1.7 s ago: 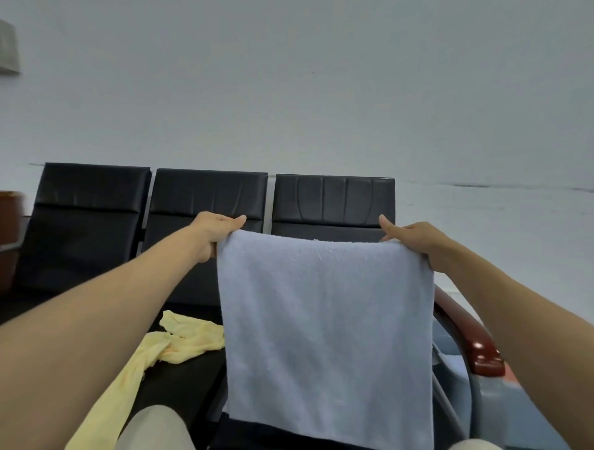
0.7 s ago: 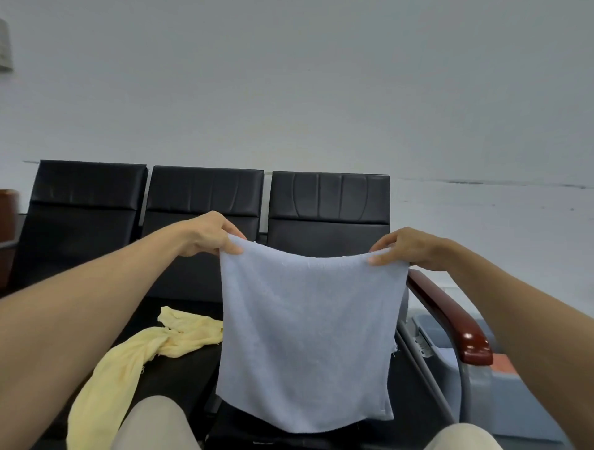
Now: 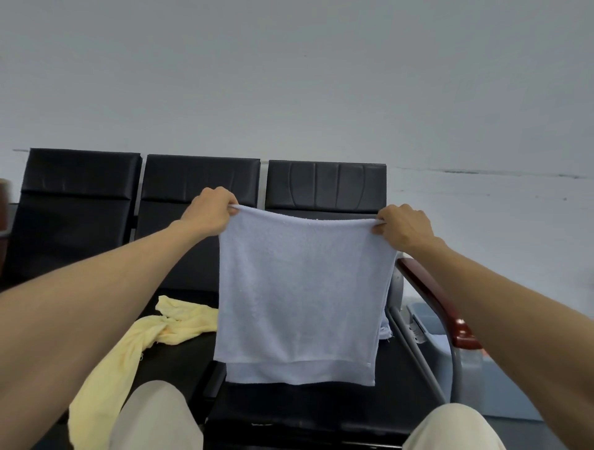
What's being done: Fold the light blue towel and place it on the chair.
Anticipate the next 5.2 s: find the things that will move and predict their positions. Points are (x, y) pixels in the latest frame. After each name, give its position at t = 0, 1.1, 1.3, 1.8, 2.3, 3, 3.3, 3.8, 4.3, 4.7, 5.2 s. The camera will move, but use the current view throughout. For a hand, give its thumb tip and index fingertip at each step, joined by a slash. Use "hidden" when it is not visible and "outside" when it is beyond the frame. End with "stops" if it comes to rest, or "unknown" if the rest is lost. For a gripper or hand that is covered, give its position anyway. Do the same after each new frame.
light blue towel: (303, 297) (305, 312) (300, 310) (300, 291) (317, 328) (310, 387) (310, 387) (309, 390) (310, 397) (315, 397) (342, 403)
left hand: (232, 206)/(235, 209) (254, 237)/(250, 241) (249, 218)/(248, 229) (235, 208)/(238, 213) (244, 218)/(242, 225) (261, 332)/(263, 336) (254, 364)/(256, 361) (249, 398)/(246, 401) (253, 375)/(238, 374) (266, 350)/(265, 356) (349, 345)/(344, 348)
right hand: (380, 222)/(383, 226) (378, 250)/(393, 251) (383, 240)/(392, 249) (378, 224)/(384, 231) (382, 227)/(389, 227) (371, 338)/(370, 337) (379, 364)/(379, 360) (376, 394)/(383, 407) (368, 386)/(381, 379) (364, 377)/(372, 377) (379, 369)/(375, 374)

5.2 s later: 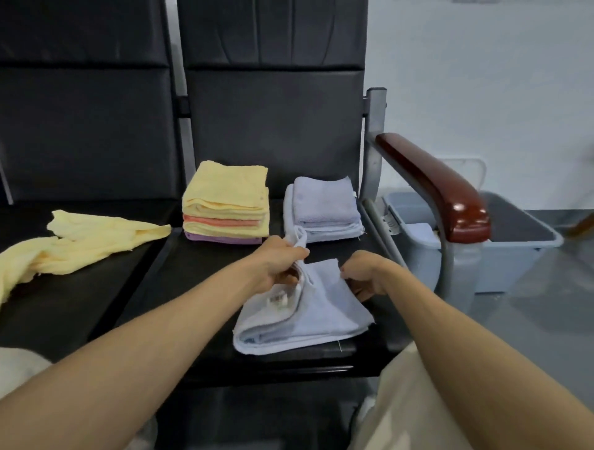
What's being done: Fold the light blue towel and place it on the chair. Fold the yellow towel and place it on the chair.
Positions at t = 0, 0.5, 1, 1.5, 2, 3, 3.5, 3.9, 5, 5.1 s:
light blue towel: (304, 309) (308, 308) (298, 287) (289, 230) (318, 200) (347, 205) stops
yellow towel: (70, 246) (70, 246) (70, 246) (70, 246) (70, 246) (70, 246) (53, 257) (80, 269) (126, 272) (138, 244)
left hand: (306, 253)/(300, 256) (293, 261)/(300, 260) (226, 249)/(235, 245) (228, 234)/(243, 239) (281, 174)/(281, 175) (213, 203)/(220, 199) (33, 269)/(31, 244) (33, 295)/(61, 265) (40, 176)/(71, 191) (24, 130)/(54, 146)
right hand: (346, 276)/(341, 280) (325, 260)/(337, 276) (285, 253)/(298, 241) (293, 188)/(281, 188) (344, 171)/(336, 170) (260, 196)/(256, 183) (96, 261)/(97, 253) (88, 252)/(87, 273) (125, 180)/(121, 180) (132, 131)/(133, 143)

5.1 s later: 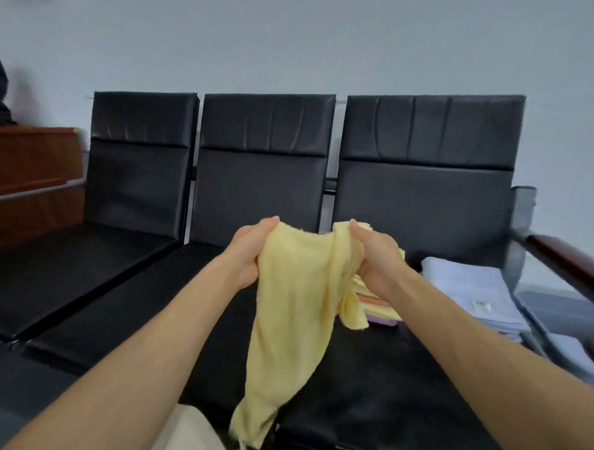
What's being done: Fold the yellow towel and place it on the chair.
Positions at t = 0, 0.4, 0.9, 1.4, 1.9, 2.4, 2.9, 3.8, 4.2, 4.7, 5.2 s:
yellow towel: (297, 306) (367, 231) (388, 284) (374, 278) (393, 309) (387, 295) (390, 289) (407, 295) (420, 288) (408, 344) (392, 367)
left hand: (281, 221)/(287, 230) (345, 102)/(328, 113) (326, 142)/(313, 128) (306, 161)/(308, 144) (316, 167)/(319, 157) (290, 169)/(303, 155) (328, 164)/(322, 175) (332, 192)/(321, 203) (361, 174)/(353, 175) (344, 212)/(334, 217) (344, 328)/(340, 331)
right hand: (347, 228)/(339, 234) (501, 154)/(479, 166) outside/(587, 168) outside (586, 192)/(592, 216) outside (576, 211)/(569, 215) outside outside (565, 238)/(558, 238) (499, 358)/(502, 357)

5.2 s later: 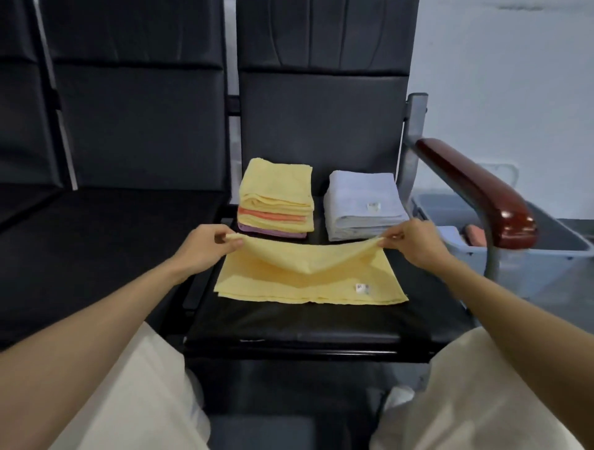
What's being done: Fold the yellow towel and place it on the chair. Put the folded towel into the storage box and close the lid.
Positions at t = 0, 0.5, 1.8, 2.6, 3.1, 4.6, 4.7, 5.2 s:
yellow towel: (309, 272) (311, 273) (332, 277) (352, 287) (342, 274) (362, 195) (362, 191) (372, 197)
left hand: (244, 241)/(241, 245) (241, 278)/(236, 282) (288, 226)/(287, 228) (359, 252)/(358, 251) (311, 246)/(315, 243) (345, 185)/(335, 181) (342, 184)/(327, 175) (248, 129)/(244, 126)
right hand: (379, 243)/(383, 242) (382, 278)/(409, 291) (384, 262)/(379, 270) (380, 248)/(378, 268) (355, 233)/(365, 233) (397, 188)/(397, 180) (402, 185)/(401, 172) (345, 166)/(347, 149)

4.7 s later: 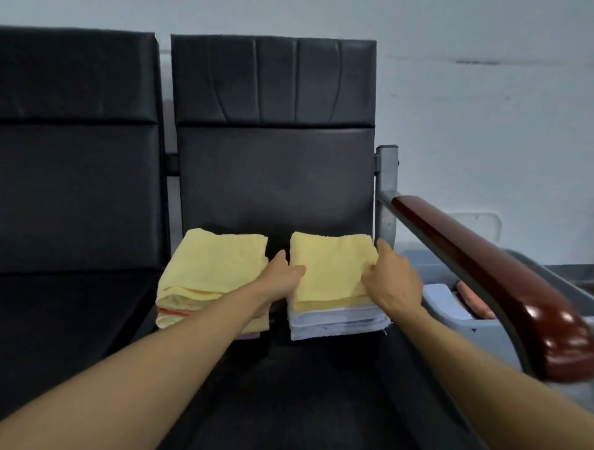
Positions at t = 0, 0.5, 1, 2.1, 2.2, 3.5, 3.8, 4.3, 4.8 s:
yellow towel: (331, 268) (348, 280) stops
stack of folded yellow, orange and purple towels: (213, 276) (213, 276) (213, 276) (220, 266) (223, 274) (219, 195) (346, 76) outside outside
left hand: (302, 266)/(284, 250) (100, 228)/(115, 214) (163, 237)/(162, 240) (192, 233)/(172, 263) (206, 234)/(183, 273) (200, 177)/(202, 203) (312, 57)/(310, 107) outside outside/(584, 62)
right hand: (381, 265)/(377, 246) (287, 270)/(293, 236) (246, 234)/(264, 215) (245, 254)/(276, 278) (247, 257)/(276, 288) (236, 152)/(251, 204) (376, 22)/(361, 92) outside outside

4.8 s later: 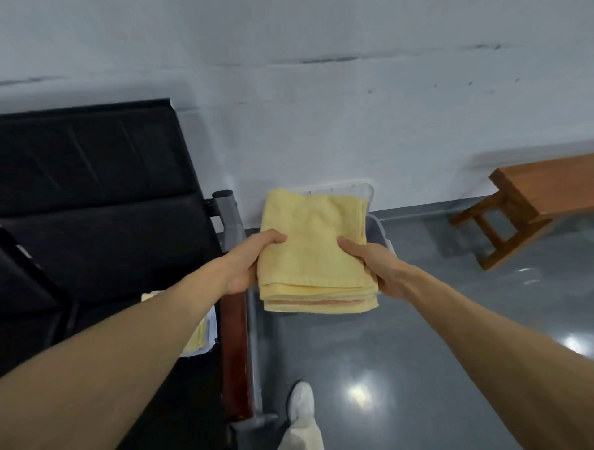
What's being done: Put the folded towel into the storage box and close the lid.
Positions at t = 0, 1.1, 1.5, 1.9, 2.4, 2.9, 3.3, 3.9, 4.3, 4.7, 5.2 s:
yellow towel: (193, 336) (193, 336) (193, 336) (193, 336) (193, 336) (193, 336) (193, 336) (193, 336) (193, 336) (193, 336) (180, 322)
stack of folded yellow, orange and purple towels: (316, 251) (313, 239) (308, 251) stops
left hand: (287, 237)/(291, 240) (310, 231)/(300, 236) (302, 252)/(299, 253) (300, 254)/(293, 257) (297, 250)/(291, 251) (296, 217)/(298, 219) (303, 226)/(309, 228) (224, 282)/(230, 286) (144, 309)/(150, 312) (136, 315)/(126, 314) (164, 313)/(156, 319)
right hand: (335, 238)/(337, 242) (322, 239)/(325, 240) (316, 250)/(319, 250) (312, 253)/(317, 253) (319, 251)/(322, 252) (318, 211)/(317, 211) (348, 225)/(343, 220) (301, 277)/(297, 274) (212, 307)/(216, 302) (176, 305)/(203, 302) (194, 306)/(216, 308)

